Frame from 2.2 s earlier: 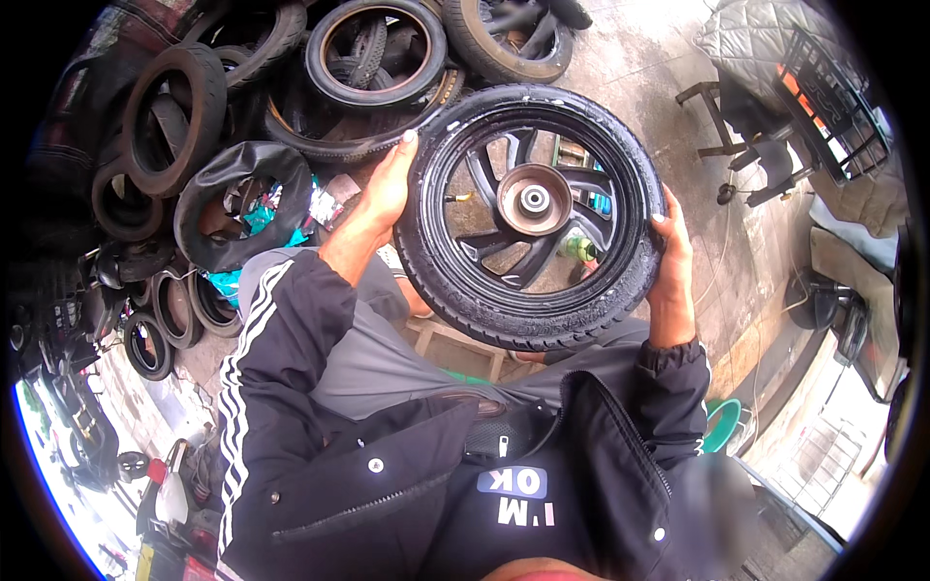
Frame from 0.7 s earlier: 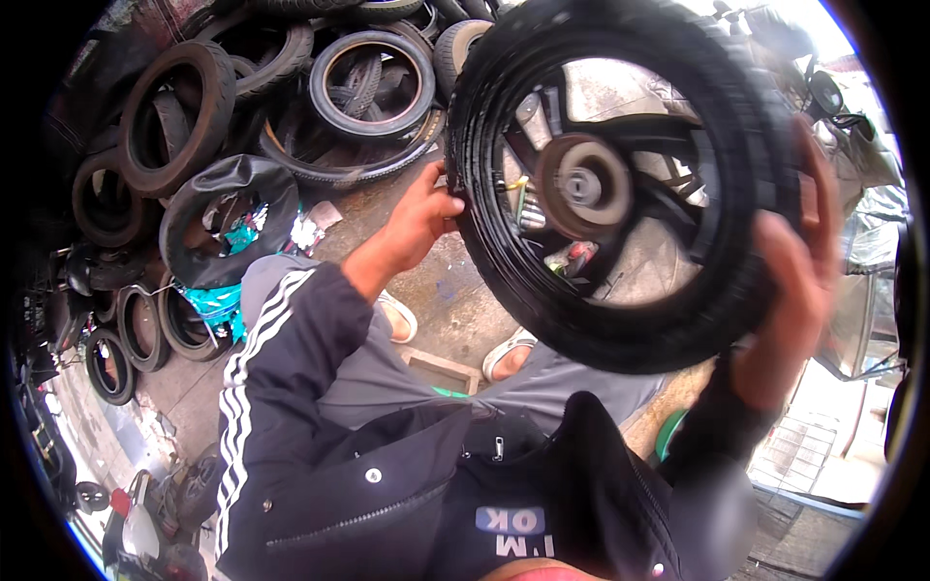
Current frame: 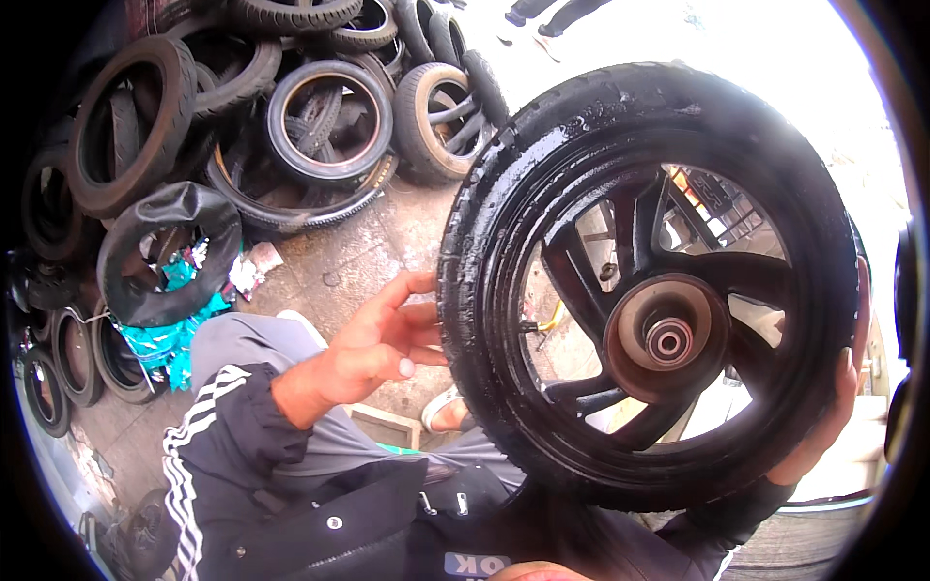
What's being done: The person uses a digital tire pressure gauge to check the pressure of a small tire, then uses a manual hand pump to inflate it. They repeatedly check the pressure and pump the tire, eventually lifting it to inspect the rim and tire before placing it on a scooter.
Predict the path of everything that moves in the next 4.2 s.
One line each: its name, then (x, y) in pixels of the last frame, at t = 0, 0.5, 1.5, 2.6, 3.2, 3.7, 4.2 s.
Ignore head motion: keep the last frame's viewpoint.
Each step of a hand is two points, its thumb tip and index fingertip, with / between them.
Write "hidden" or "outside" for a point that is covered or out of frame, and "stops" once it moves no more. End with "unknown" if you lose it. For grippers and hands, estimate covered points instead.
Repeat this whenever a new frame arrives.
black scooter wheel with tire: (650, 290) (630, 280) (499, 289) (486, 289) (489, 291) (480, 291) (480, 288)
left hand: (405, 376)/(451, 278) (419, 362)/(451, 282) (377, 187)/(423, 211) (354, 194)/(395, 237) (358, 194)/(392, 233) stops
right hand: (849, 343)/(853, 279) (788, 327)/(790, 278) (595, 290)/(579, 268) (584, 298)/(569, 270) (587, 305)/(575, 272) stops

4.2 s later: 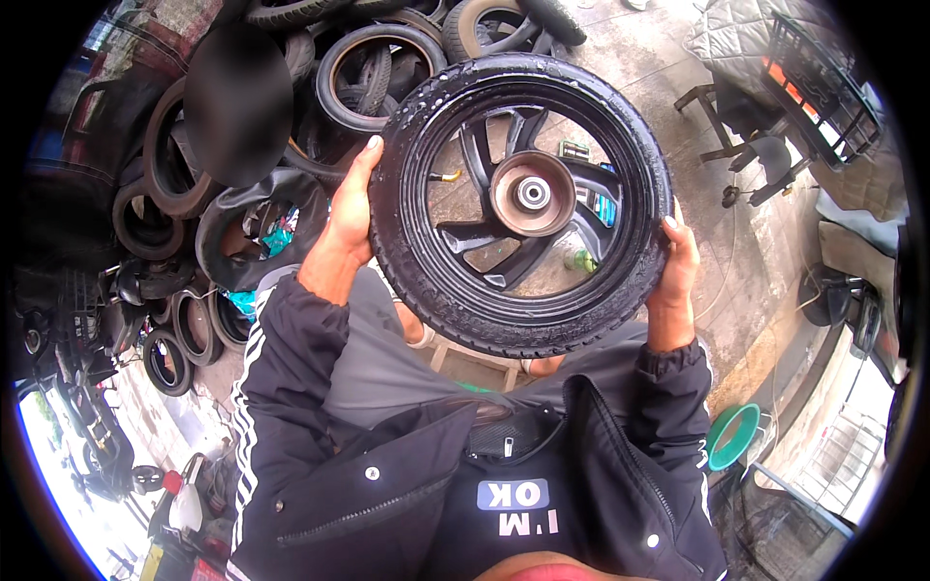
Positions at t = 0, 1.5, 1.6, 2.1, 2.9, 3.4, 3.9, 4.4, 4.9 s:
black scooter wheel with tire: (520, 205) (490, 224) (488, 223) (504, 200) (502, 191) (504, 183) (510, 164) (513, 166) (522, 183)
left hand: (366, 137)/(420, 158) (377, 156)/(405, 165) (375, 158)/(399, 161) (381, 159)/(394, 138) (363, 169)/(380, 137) (364, 229)/(362, 175) (347, 223)/(349, 184) (305, 249)/(328, 186) (310, 193)/(345, 149)
right hand: (670, 219)/(651, 181) (597, 222)/(590, 202) (594, 224)/(591, 200) (615, 219)/(628, 188) (630, 215)/(631, 189) (656, 241)/(651, 212) (654, 231)/(655, 201) (645, 229)/(652, 192) (635, 237)/(648, 201)

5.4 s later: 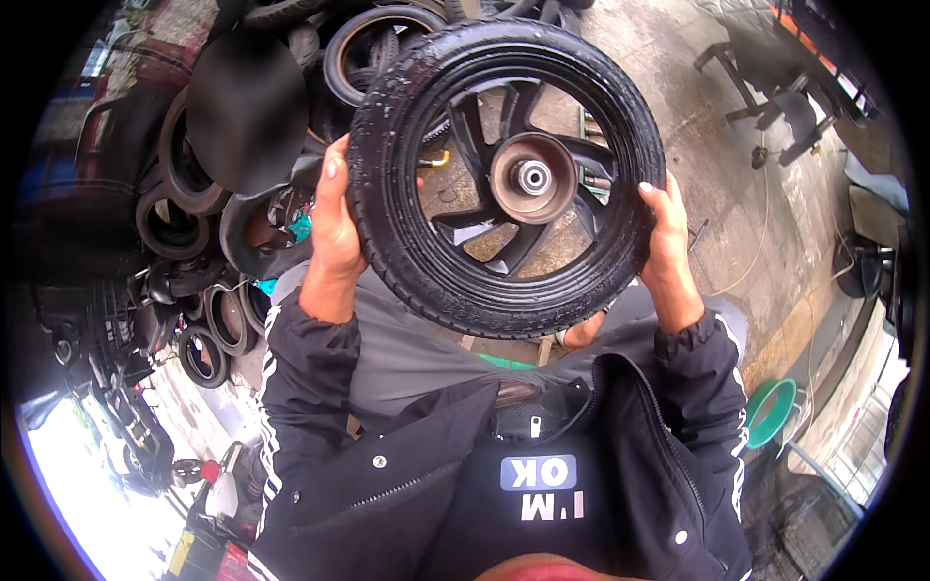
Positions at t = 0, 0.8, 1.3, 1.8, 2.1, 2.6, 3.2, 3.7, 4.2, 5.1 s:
black scooter wheel with tire: (507, 179) (627, 156) (755, 230) (757, 210) (745, 176) (749, 163) (750, 160) (753, 160) (749, 154) (731, 178)
round drum brake plate on a cable: (759, 155) (759, 155) (759, 155) (759, 155) (759, 155) (758, 167) (758, 181) (756, 175) (747, 167) hidden
long metal axle bolt: hidden hidden hidden hidden (711, 207) (711, 207) (711, 207) (711, 207) (711, 207) (659, 133)
left hand: (331, 153)/(379, 126) (489, 270)/(605, 71) (800, 194)/(794, 198) (786, 196)/(775, 188) (770, 174)/(756, 166) (764, 140)/(746, 133) (745, 144)/(739, 109) (760, 144)/(747, 120) (764, 148)/(751, 120) (646, 169)/(635, 154)
right hand: (643, 186)/(642, 157) (659, 197)/(662, 168) (749, 296)/(733, 281) (794, 353)/(804, 351) (731, 234)/(735, 228) (745, 185)/(753, 179) (743, 177)/(749, 170) (756, 161)/(739, 170) (749, 151)/(733, 164) (738, 169)/(738, 160)

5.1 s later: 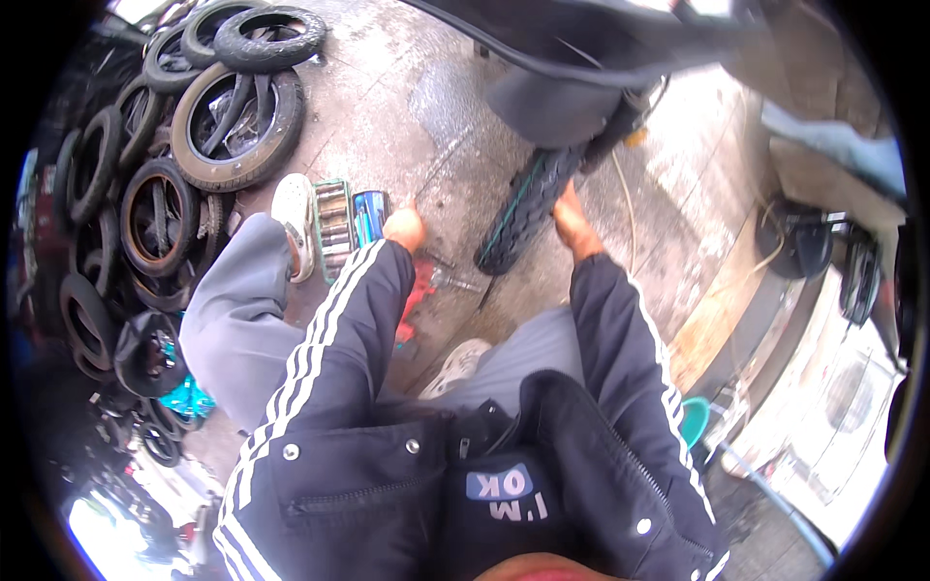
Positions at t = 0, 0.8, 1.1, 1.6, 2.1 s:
black scooter wheel with tire: (532, 203) (566, 210) (566, 216) (563, 221) (558, 220)
left hand: (424, 219)/(411, 204) (547, 163)/(544, 163) (554, 159)/(556, 162) (552, 156)/(553, 154) (555, 159)/(555, 165)
right hand: (535, 191)/(551, 168) (563, 208)/(556, 203) (566, 207)/(555, 206) (562, 214)/(556, 209) (552, 213)/(550, 203)

